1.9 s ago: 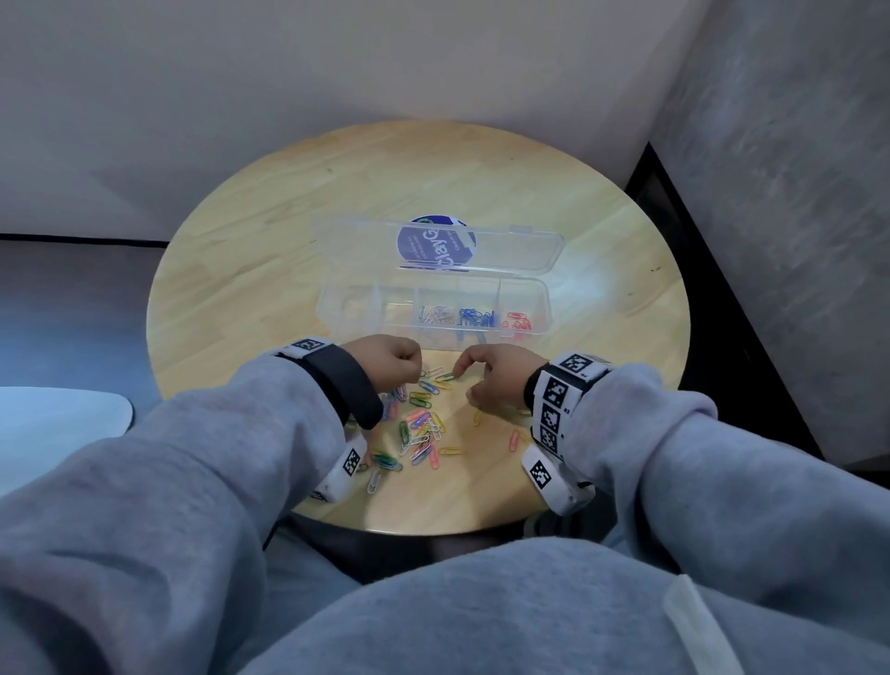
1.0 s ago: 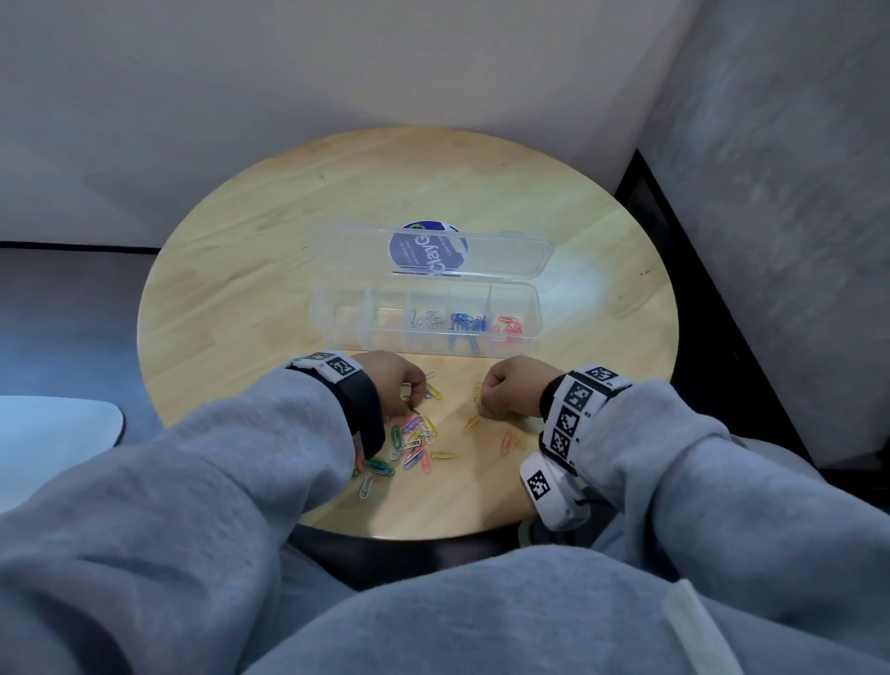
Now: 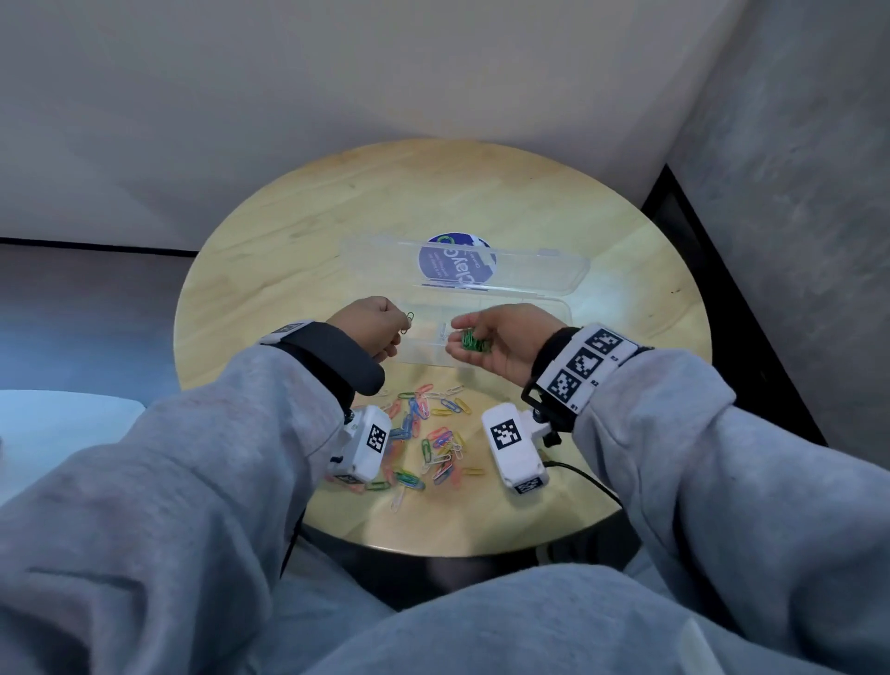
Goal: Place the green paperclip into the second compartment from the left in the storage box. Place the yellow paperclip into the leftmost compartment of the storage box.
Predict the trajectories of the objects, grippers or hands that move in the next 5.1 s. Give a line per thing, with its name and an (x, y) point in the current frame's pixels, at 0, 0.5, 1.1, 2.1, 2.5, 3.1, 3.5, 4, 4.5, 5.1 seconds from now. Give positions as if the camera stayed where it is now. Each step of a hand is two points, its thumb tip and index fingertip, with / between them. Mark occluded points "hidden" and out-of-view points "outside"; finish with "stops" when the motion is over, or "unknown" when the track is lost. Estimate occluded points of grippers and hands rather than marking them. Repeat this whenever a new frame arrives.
bunch of green paperclips: (474, 341) (418, 329) stops
bunch of yellow paperclips: hidden hidden hidden hidden hidden hidden (588, 423) (604, 430) (603, 420) (566, 441)
left hand: (405, 322)/(404, 327) (410, 298)/(426, 293) (456, 388)/(468, 377) (486, 403)/(488, 407) (480, 397)/(482, 387) (479, 399)/(492, 409) (503, 438)/(490, 428) (506, 408)/(511, 408) (499, 408)/(516, 401) (480, 410)/(475, 411)
right hand: (472, 337)/(455, 328) (441, 323)/(431, 306) (531, 394)/(530, 393) (555, 443)/(544, 437) (557, 440)/(553, 442) (560, 451)/(547, 446) (587, 417)/(574, 419) (592, 419)/(579, 417) (580, 405)/(573, 410) (547, 436)/(541, 438)

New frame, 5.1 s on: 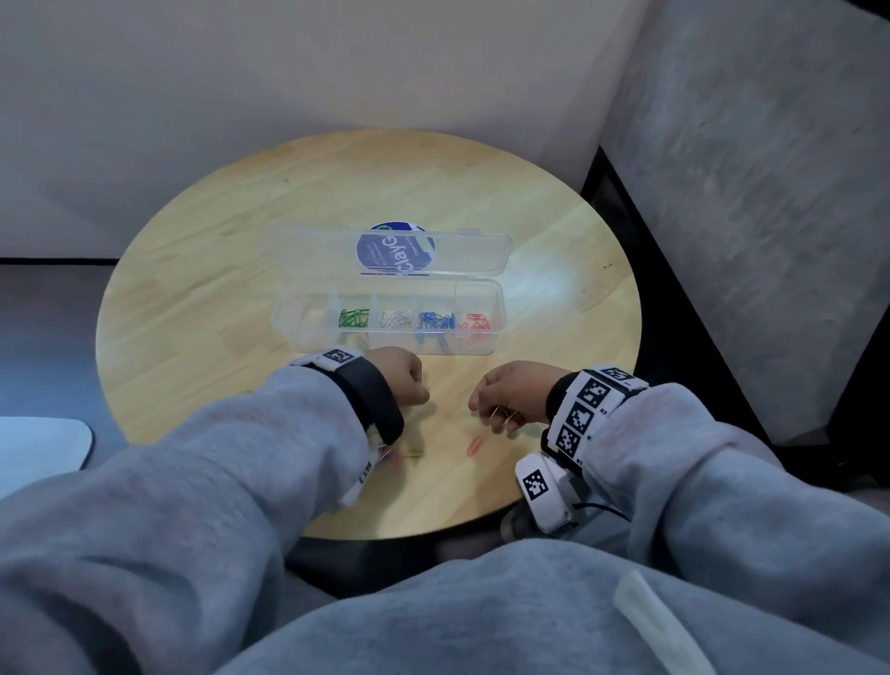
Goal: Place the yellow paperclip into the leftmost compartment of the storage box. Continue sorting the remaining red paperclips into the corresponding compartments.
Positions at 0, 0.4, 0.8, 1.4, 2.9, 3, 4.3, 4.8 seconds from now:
bunch of yellow paperclips: hidden hidden hidden hidden (271, 338) (267, 332) (315, 318) (315, 318)
bunch of yellow paperclips: (501, 413) hidden hidden hidden (394, 352) (381, 343) hidden hidden
left hand: (419, 392)/(413, 393) (330, 372)/(326, 366) (321, 405)/(313, 410) (318, 444)/(324, 438) (254, 310)/(283, 313) (250, 298)/(280, 306) (362, 409)/(370, 403) (368, 436)/(363, 423)
right hand: (483, 411)/(477, 413) (441, 424)/(436, 420) (415, 461)/(405, 422) (397, 437)/(392, 416) (388, 341)/(369, 344) (378, 332)/(357, 335) (476, 442)/(462, 427) (475, 439)/(478, 440)

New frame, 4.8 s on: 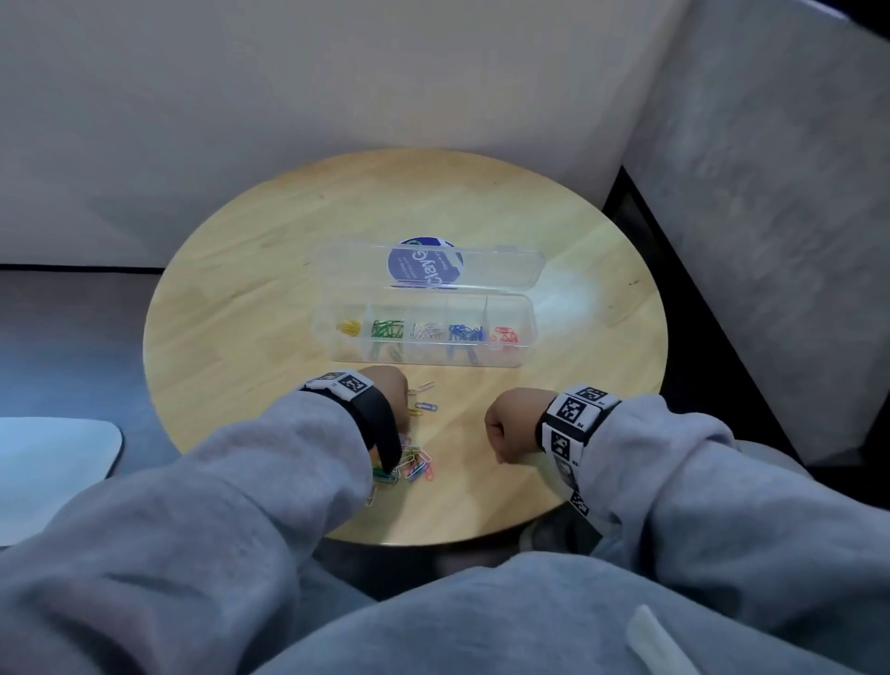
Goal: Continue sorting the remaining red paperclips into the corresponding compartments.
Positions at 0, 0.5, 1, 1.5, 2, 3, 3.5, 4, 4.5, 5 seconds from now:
bunch of red paperclips: hidden hidden hidden hidden hidden hidden (384, 397) (426, 393) (428, 396) (429, 399)
left hand: (399, 444)/(393, 431) (390, 407)/(385, 408) (308, 396)/(318, 399) (308, 410)/(325, 403) (327, 435)/(321, 434) (295, 391)/(309, 385) (324, 379)/(325, 399) (326, 426)/(330, 424) (342, 402)/(325, 403) (321, 391)/(337, 380)
right hand: (504, 450)/(507, 450) (494, 448)/(494, 450) (456, 432)/(443, 430) (407, 400)/(398, 388) (358, 418)/(369, 399) (362, 428)/(357, 424) (392, 402)/(384, 394) (413, 380)/(408, 385) (394, 404)/(397, 386) (386, 392)/(394, 387)

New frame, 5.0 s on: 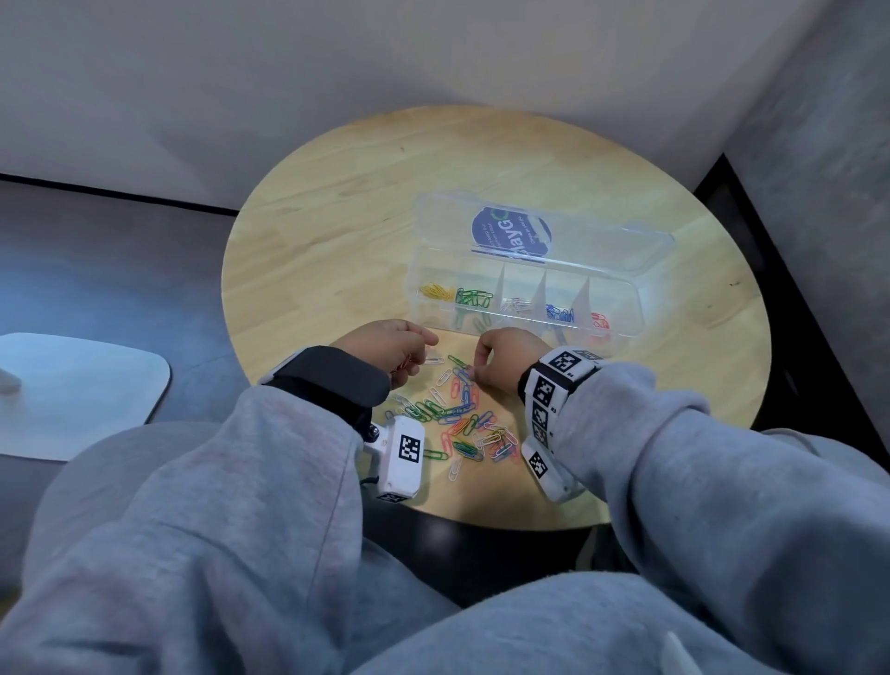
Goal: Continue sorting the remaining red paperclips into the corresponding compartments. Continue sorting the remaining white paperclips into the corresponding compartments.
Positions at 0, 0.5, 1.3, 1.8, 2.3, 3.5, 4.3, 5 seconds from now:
bunch of red paperclips: (405, 366) (417, 356) (540, 313) (600, 321) stops
bunch of red paperclips: (525, 380) (527, 384) (637, 309) hidden hidden hidden hidden hidden
left hand: (411, 355)/(433, 346) (431, 334)/(442, 340) (558, 257)/(580, 290) (630, 241)/(636, 274) (495, 285)/(499, 293) (437, 368)/(440, 371) (434, 370)/(437, 371) (430, 376)/(437, 375)
right hand: (473, 365)/(479, 361) (492, 363)/(506, 363) (657, 299)/(631, 292) (663, 288)/(645, 286) (604, 326)/(597, 322) (501, 368)/(490, 362) (513, 377)/(507, 381) (510, 382)/(528, 384)

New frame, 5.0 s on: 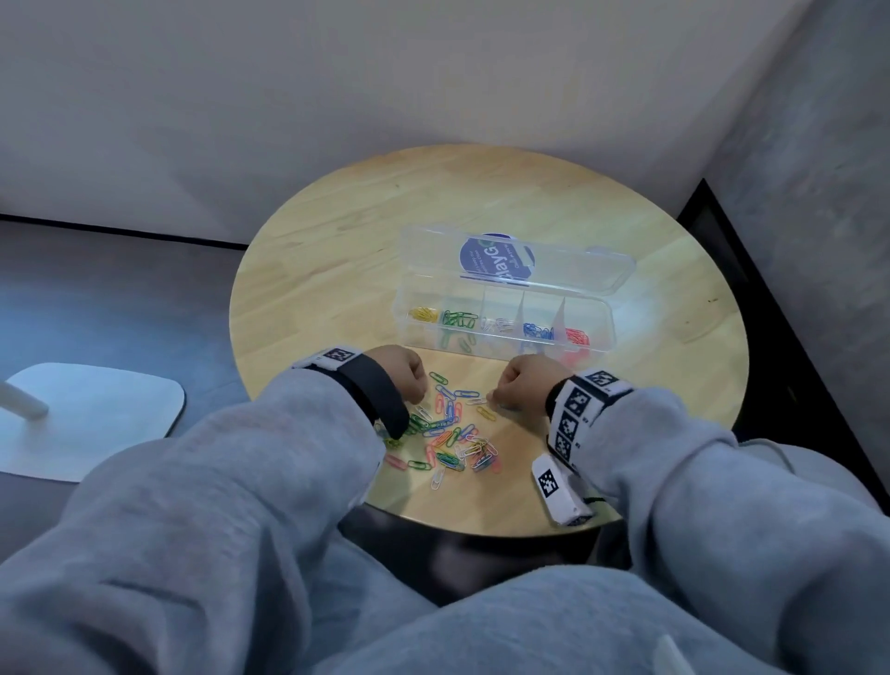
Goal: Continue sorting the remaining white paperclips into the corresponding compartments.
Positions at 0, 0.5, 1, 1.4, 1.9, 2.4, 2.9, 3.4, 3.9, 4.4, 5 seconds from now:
bunch of white paperclips: hidden hidden (514, 394) (513, 398) (510, 404) (508, 409) hidden hidden hidden hidden (480, 386)
left hand: (415, 391)/(421, 390) (412, 414)/(419, 413) (421, 419)/(423, 418) (417, 403)/(414, 409) (378, 364)/(409, 360) (383, 360)/(374, 363) (365, 371)/(386, 371) (375, 358)/(371, 355) (359, 341)/(358, 343) (384, 378)/(378, 386) (389, 448)/(386, 430)
right hand: (491, 396)/(507, 398) (489, 399)/(489, 404) (518, 390)/(512, 387) (488, 407)/(504, 395) (496, 408)/(498, 407) (490, 400)/(490, 395) (423, 404)/(451, 392) (402, 415)/(372, 404) (401, 417)/(387, 415) (445, 407)/(445, 405) (478, 394)/(488, 387)

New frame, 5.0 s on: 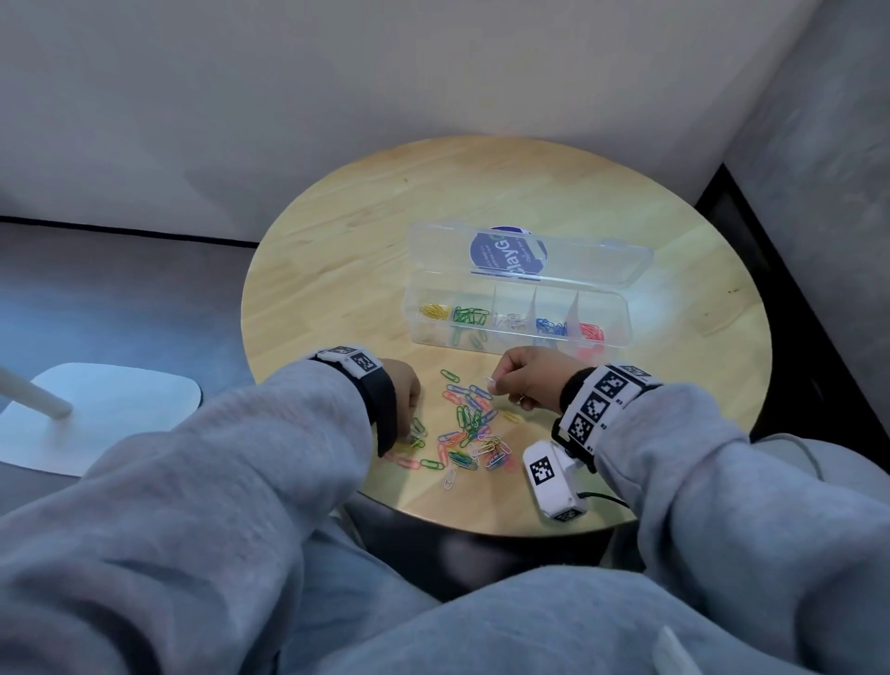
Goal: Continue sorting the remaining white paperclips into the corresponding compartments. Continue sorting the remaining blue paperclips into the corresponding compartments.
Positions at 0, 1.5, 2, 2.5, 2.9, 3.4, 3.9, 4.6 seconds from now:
bunch of white paperclips: hidden (440, 351) (492, 308) (510, 321) stops
bunch of white paperclips: (492, 384) (558, 395) (555, 316) hidden hidden hidden hidden hidden
blue paperclip: hidden (484, 392) (484, 392) (484, 392) (484, 392) (484, 392) (462, 383) (431, 369)
left hand: (401, 447)/(397, 429) (439, 339)/(471, 340) (497, 300)/(517, 295) (489, 300)/(522, 287) (482, 370)/(490, 373) (472, 391)/(483, 383) (471, 383)/(475, 383) (423, 362)/(443, 361)
right hand: (490, 392)/(500, 385) (560, 384)/(536, 376) (563, 317)/(548, 298) (552, 310)/(535, 302) (538, 394)/(533, 386) (525, 407)/(521, 402) (529, 403)/(520, 400) (498, 399)/(500, 392)

